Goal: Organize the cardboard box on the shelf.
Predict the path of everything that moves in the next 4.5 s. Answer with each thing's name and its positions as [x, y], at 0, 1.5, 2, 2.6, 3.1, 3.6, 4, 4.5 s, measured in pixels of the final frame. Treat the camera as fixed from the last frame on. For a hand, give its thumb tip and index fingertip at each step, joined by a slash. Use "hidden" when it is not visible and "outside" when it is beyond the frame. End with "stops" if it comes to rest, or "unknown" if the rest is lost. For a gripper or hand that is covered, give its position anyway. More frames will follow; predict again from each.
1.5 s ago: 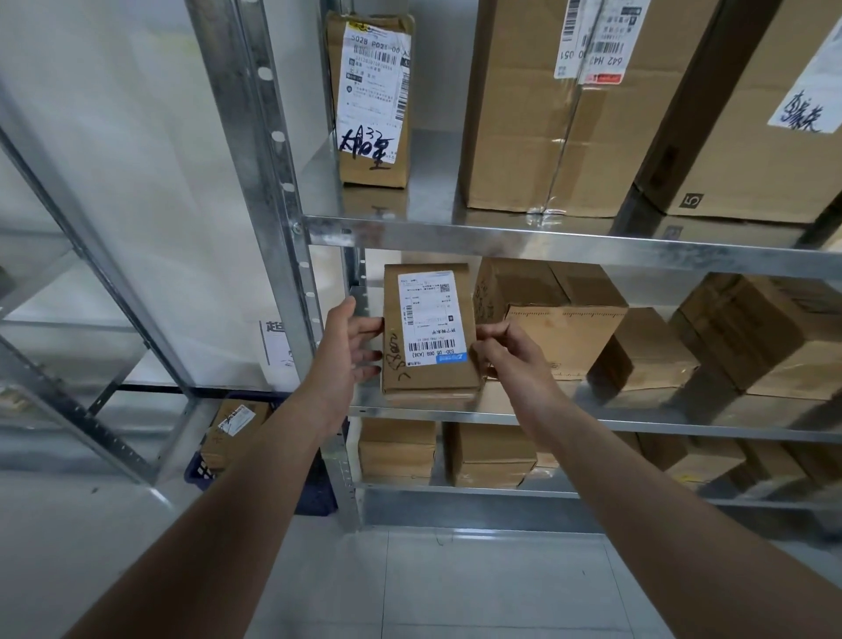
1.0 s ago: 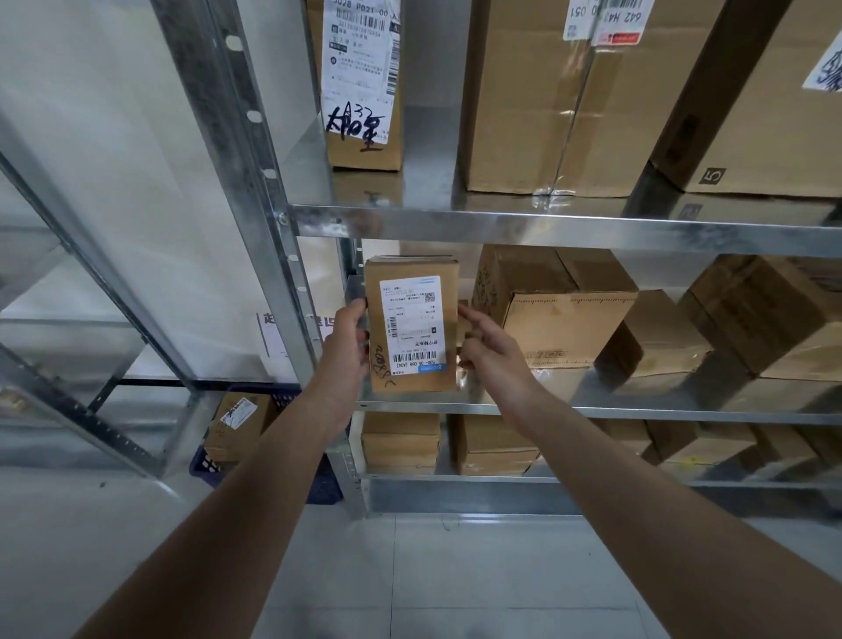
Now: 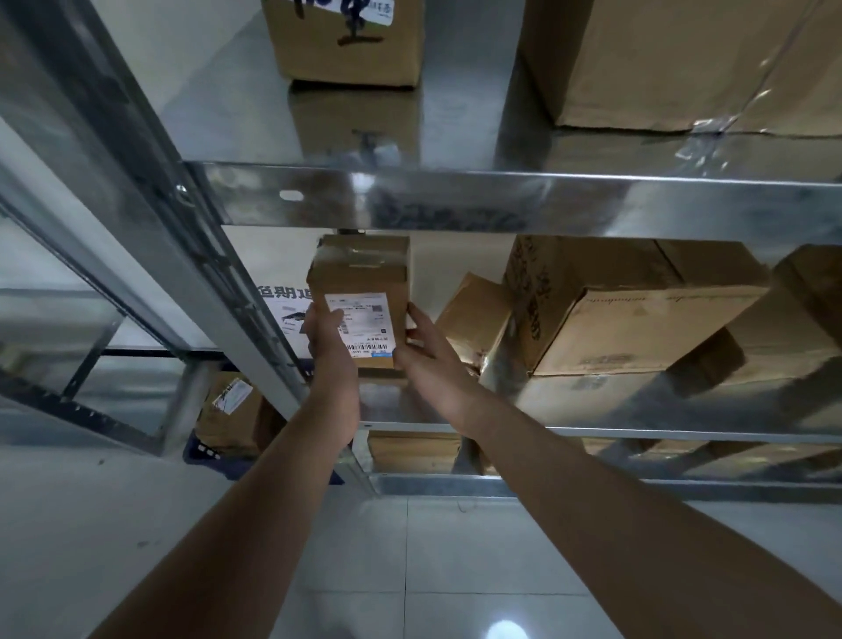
tiny box with white label: [474, 320] [494, 351] [517, 417] [744, 516] outside [792, 517] [761, 466] [604, 405]
left hand: [337, 313]/[342, 305] [455, 344]/[480, 357] [419, 381]/[466, 385] [572, 455]/[679, 471] [671, 557]/[806, 545] [591, 559]/[679, 547] [614, 498]/[721, 483] [533, 401]/[558, 396]
right hand: [395, 349]/[397, 305] [530, 350]/[505, 340] [611, 405]/[570, 415] outside/[830, 484] outside outside outside/[821, 439] [697, 417]/[664, 393]

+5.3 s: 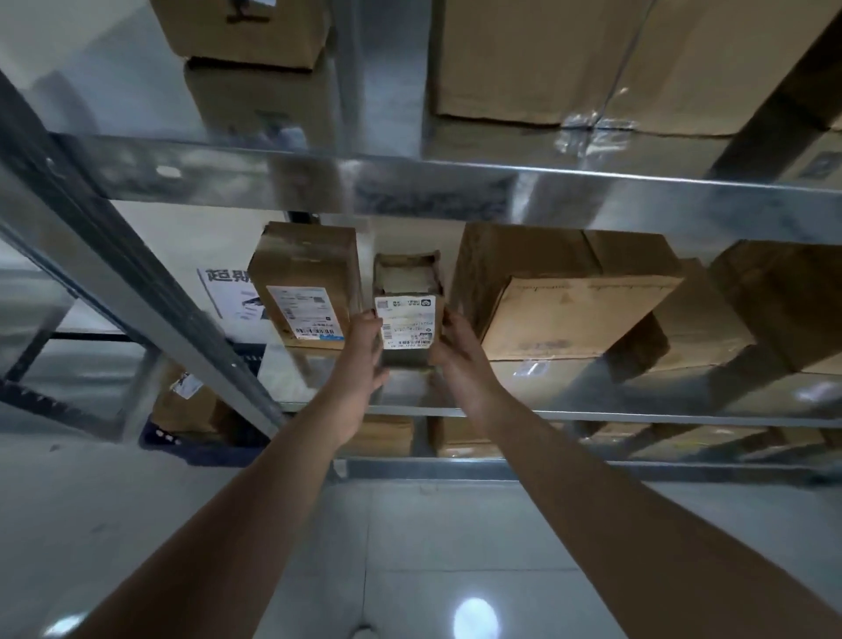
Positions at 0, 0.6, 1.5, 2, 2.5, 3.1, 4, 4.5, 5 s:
large box with ruler markings: [563, 292] [563, 292] [582, 307] [581, 306] [623, 391] [705, 441] [731, 495] [752, 526] [758, 482]
left hand: [374, 320]/[395, 322] [397, 349]/[407, 369] [541, 226]/[541, 266] [541, 285]/[551, 286] [538, 400]/[561, 415] [622, 479]/[608, 461] [654, 525]/[678, 512] outside/[630, 460] [651, 505]/[648, 511]
right hand: [415, 352]/[422, 316] [442, 370]/[436, 327] [739, 251]/[714, 253] [739, 260]/[668, 286] outside/[764, 417] outside outside outside outside

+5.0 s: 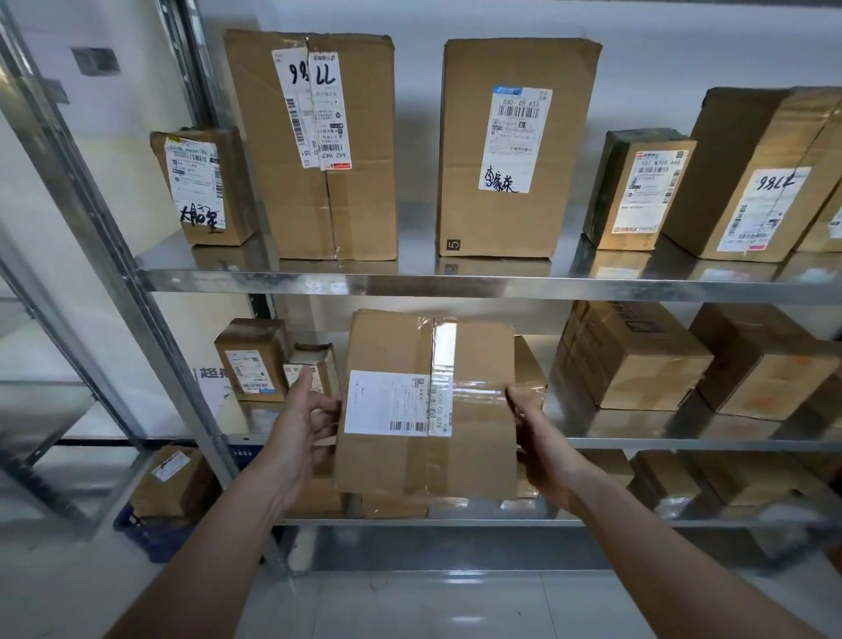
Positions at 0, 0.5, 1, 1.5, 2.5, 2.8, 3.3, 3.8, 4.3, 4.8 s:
large box with ruler markings: [428, 406] [418, 383] [402, 359] [388, 360] stops
flat box with scribbled label: [529, 366] [529, 366] [529, 366] [529, 366] [502, 374] [510, 370] [536, 392] [589, 412] [610, 408] [607, 406]
left hand: [311, 369]/[348, 402] [328, 357]/[347, 368] [338, 359]/[355, 363] [346, 393]/[359, 401] [485, 366]/[492, 374] [490, 360]/[500, 367] [501, 378]/[508, 385] [549, 405]/[547, 405] [562, 397]/[579, 409] [552, 380]/[578, 408]
right hand: [507, 385]/[483, 406] [493, 375]/[480, 380] [472, 356]/[449, 368] [472, 364]/[452, 370] [542, 362]/[526, 374] [553, 362]/[538, 372] [596, 382]/[573, 395] [689, 408]/[644, 423] [698, 404]/[660, 405] [692, 395]/[647, 405]

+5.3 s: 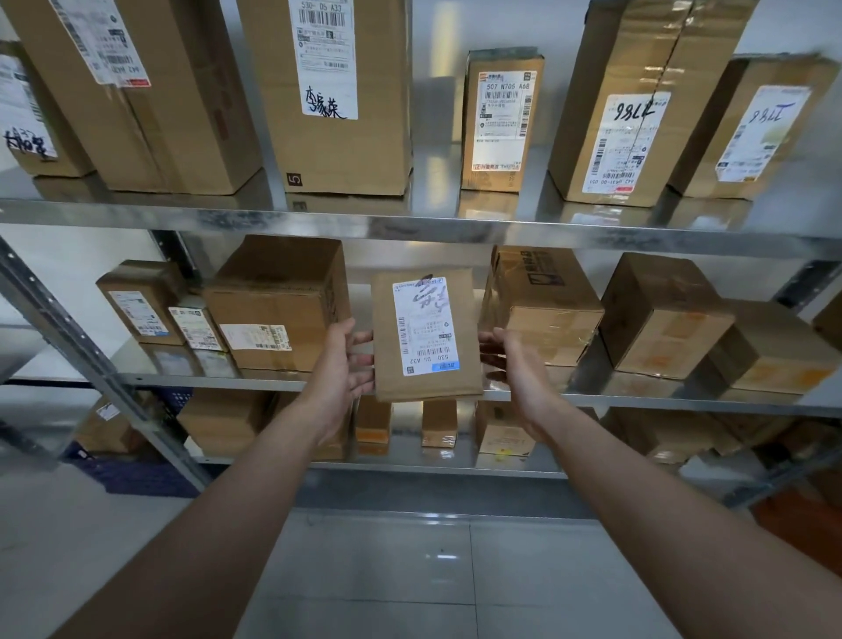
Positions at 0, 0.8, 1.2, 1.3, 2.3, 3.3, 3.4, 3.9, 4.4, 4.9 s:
flat box with scribbled label: [426, 333] [405, 302] [394, 310] stops
taped box with fragile print: [543, 304] [543, 304] [543, 304] [543, 304] [541, 317] [603, 374] [612, 375] [619, 379] [615, 364] [608, 369]
left hand: [351, 320]/[381, 336] [374, 312]/[376, 316] [372, 323]/[377, 338] [384, 325]/[388, 340] [512, 277]/[516, 293] [550, 353]/[566, 390] [560, 354]/[563, 392] [542, 339]/[557, 365] [532, 339]/[555, 361] [526, 322]/[565, 364]
right hand: [497, 333]/[471, 341] [434, 317]/[426, 316] [425, 320]/[434, 317] [430, 313]/[441, 310] [610, 286]/[600, 297] [706, 358]/[667, 378] [725, 352]/[681, 371] [747, 344]/[695, 361] [730, 365]/[692, 376] [722, 353]/[690, 362]

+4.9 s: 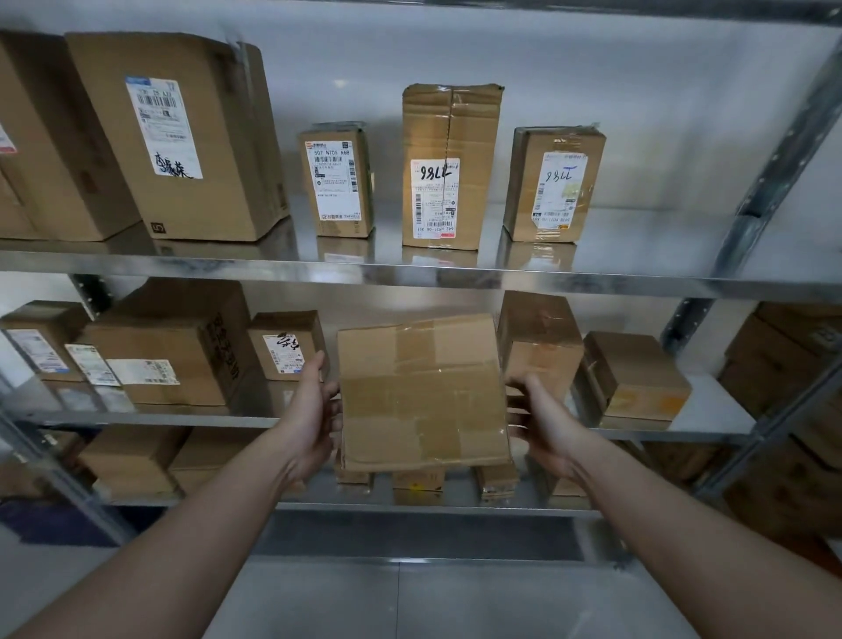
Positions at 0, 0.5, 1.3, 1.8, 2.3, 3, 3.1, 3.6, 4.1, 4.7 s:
taped box with fragile print: [422, 394] [430, 404] [438, 394] [428, 379] [410, 353] [402, 341] stops
box with orange-printed tape: [539, 341] [539, 341] [539, 341] [539, 341] [539, 341] [539, 341] [539, 341] [530, 364] [526, 360] [545, 396]
left hand: [321, 350]/[368, 389] [331, 347]/[342, 394] [342, 364]/[374, 402] [359, 377]/[386, 401] [355, 343]/[366, 354] [410, 369]/[413, 377] [434, 347]/[445, 357] [499, 322]/[510, 327] [498, 332]/[511, 348] [492, 371]/[519, 405]
right hand: [509, 377]/[487, 386] [515, 360]/[492, 393] [496, 422]/[485, 403] [505, 382]/[479, 389] [461, 355]/[444, 357] [485, 316]/[471, 317] [498, 294]/[481, 310] [586, 334]/[565, 332] [590, 334]/[576, 341] [629, 390]/[593, 410]

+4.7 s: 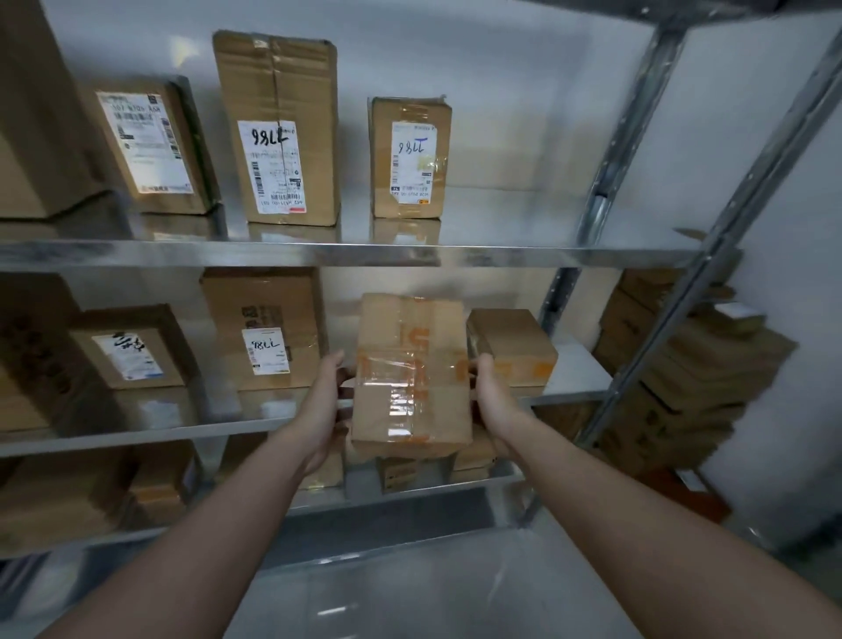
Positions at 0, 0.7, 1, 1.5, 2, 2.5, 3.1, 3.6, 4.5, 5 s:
box with orange-printed tape: [412, 374] [477, 364] [474, 344] [482, 337] [493, 336] [488, 324] [495, 306] [490, 354] [412, 333] [393, 334]
left hand: [340, 351]/[372, 384] [393, 342]/[422, 357] [390, 341]/[418, 367] [387, 322]/[414, 360] [395, 300]/[425, 316] [397, 307]/[428, 324] [416, 292]/[438, 298] [435, 326]/[453, 344] [378, 317]/[389, 325] [366, 340]/[383, 342]
right hand: [478, 359]/[449, 382] [554, 342]/[529, 361] [554, 331]/[528, 344] [553, 323]/[522, 336] [569, 303]/[522, 326] [558, 316]/[523, 324] [571, 293]/[521, 318] [547, 328]/[520, 336] [451, 331]/[432, 336] [428, 333]/[412, 336]

